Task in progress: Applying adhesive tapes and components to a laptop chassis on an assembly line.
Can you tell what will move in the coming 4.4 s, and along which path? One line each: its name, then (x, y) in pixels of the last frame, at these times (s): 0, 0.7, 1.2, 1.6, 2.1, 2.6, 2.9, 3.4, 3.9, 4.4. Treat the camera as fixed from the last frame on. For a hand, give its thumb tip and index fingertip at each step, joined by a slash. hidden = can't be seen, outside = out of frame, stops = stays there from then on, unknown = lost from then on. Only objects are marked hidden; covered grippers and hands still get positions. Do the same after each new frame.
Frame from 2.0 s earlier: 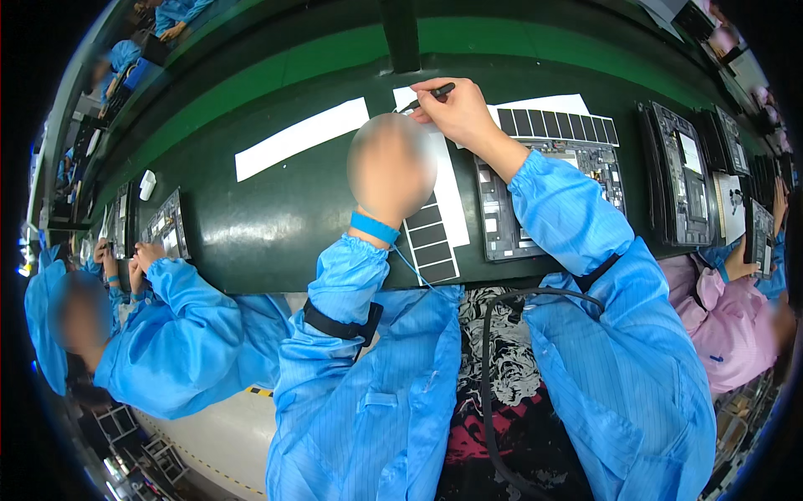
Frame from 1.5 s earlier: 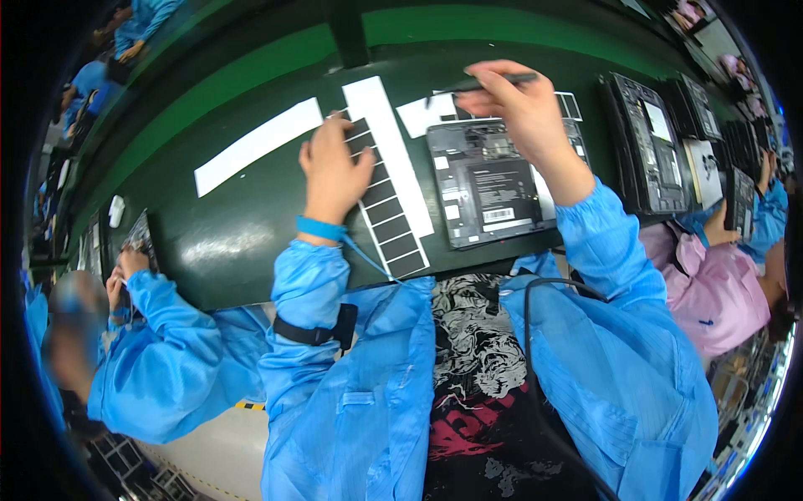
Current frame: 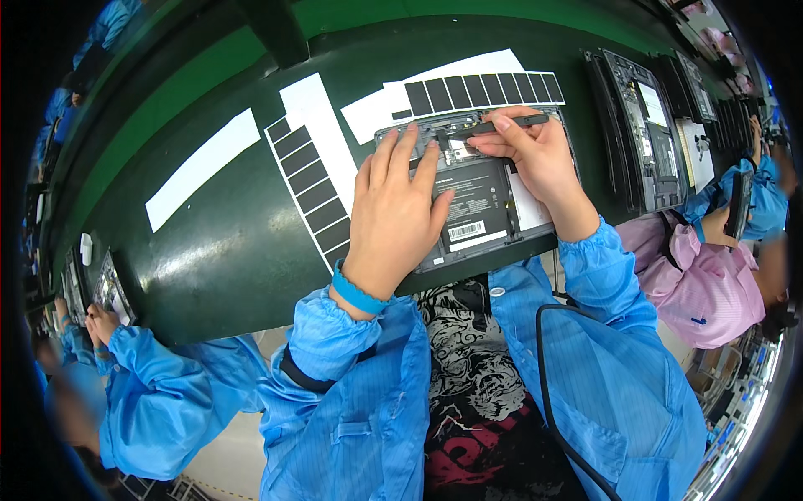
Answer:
black tweezers: (502, 124) (501, 124) (545, 100) (316, 85) (313, 87) (308, 104) (516, 65) (586, 121) (572, 115) (570, 121)
small black tape piece: hidden hidden hidden hidden hidden (276, 130) (417, 61) (545, 122) (525, 119) (528, 124)
left hand: (444, 191)/(432, 145) (466, 191)/(443, 142) (448, 195)/(425, 140) (327, 168)/(303, 130) (327, 163)/(301, 130) (329, 163)/(295, 129) (317, 163)/(290, 132) (511, 209)/(507, 168) (537, 200)/(544, 164) (538, 205)/(548, 173)
right hand: (498, 117)/(488, 115) (497, 117)/(488, 113) (530, 85)/(512, 86) (303, 85)/(310, 86) (301, 89)/(307, 89) (292, 104)/(277, 91) (496, 51)/(478, 34) (589, 110)/(587, 104) (575, 104)/(571, 92) (568, 112)/(559, 104)

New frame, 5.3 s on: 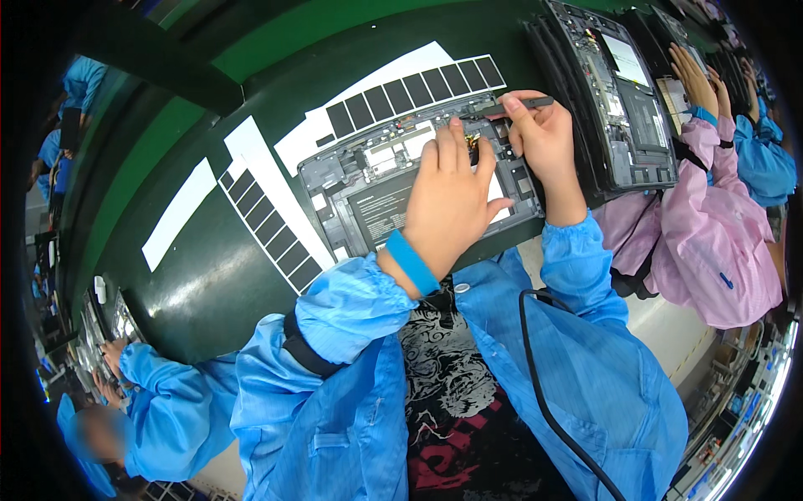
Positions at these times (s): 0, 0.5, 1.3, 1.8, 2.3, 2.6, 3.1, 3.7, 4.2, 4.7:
black tweezers: (514, 106) (479, 78) (368, 103) (366, 104) (391, 91) (481, 91) (462, 99) (461, 102) (457, 105) (455, 106)
narrow black tape strip: (325, 140) (325, 140) (325, 140) (324, 140) (323, 117) (402, 119) (408, 122) stops
left hand: (504, 196)/(485, 139) (424, 178)/(398, 127) (338, 153)/(317, 122) unknown
right hand: (505, 99)/(499, 100) (450, 76)/(444, 80) (354, 103)/(363, 104) (354, 100)/(362, 104) (371, 86)/(368, 79) (477, 78)/(465, 76) (461, 88)/(450, 90) (452, 94)/(449, 99) (447, 99)/(448, 104) (447, 101)/(448, 104)

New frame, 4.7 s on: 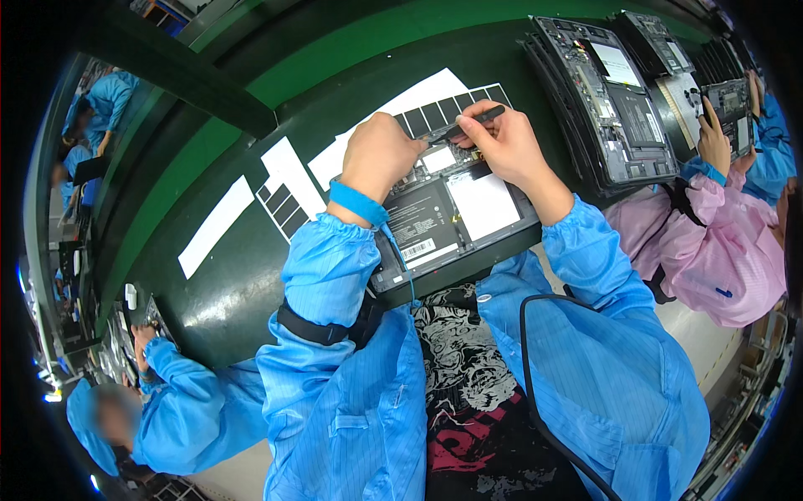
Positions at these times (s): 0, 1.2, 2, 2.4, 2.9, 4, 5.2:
black tweezers: (467, 124) (464, 125) (488, 103) (502, 111) (552, 156) hidden (646, 238)
open laptop chassis: (439, 204) (439, 204) (439, 204) (439, 204) (449, 184) (214, 273) (214, 273)
open laptop chassis: (606, 98) (606, 98) (606, 98) (606, 98) (606, 98) (606, 98) (526, 124)
left hand: (422, 148)/(403, 152) (418, 147)/(392, 153) (428, 139)/(392, 143) (441, 138)/(410, 141) (405, 237)/(358, 207) (227, 296)/(212, 272) (408, 180)/(374, 136)
right hand: (459, 120)/(461, 123) (457, 121)/(457, 122) (476, 98)/(474, 103) (492, 100)/(487, 105) (543, 159)/(542, 136) (382, 180)/(379, 157) (628, 210)/(651, 178)

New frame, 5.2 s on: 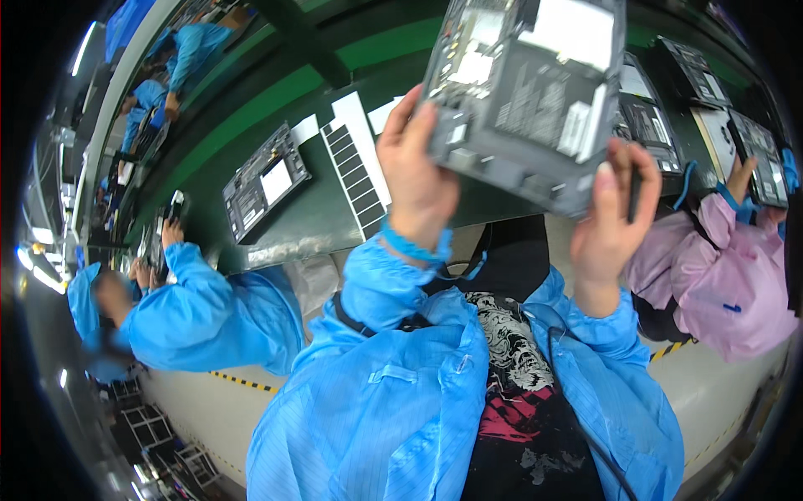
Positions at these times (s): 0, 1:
black tweezers: (634, 194) (578, 181)
open laptop chassis: (527, 88) (481, 165)
left hand: (431, 109)/(417, 85) (373, 188)/(361, 158)
right hand: (612, 162)/(636, 139) (567, 167)/(578, 155)

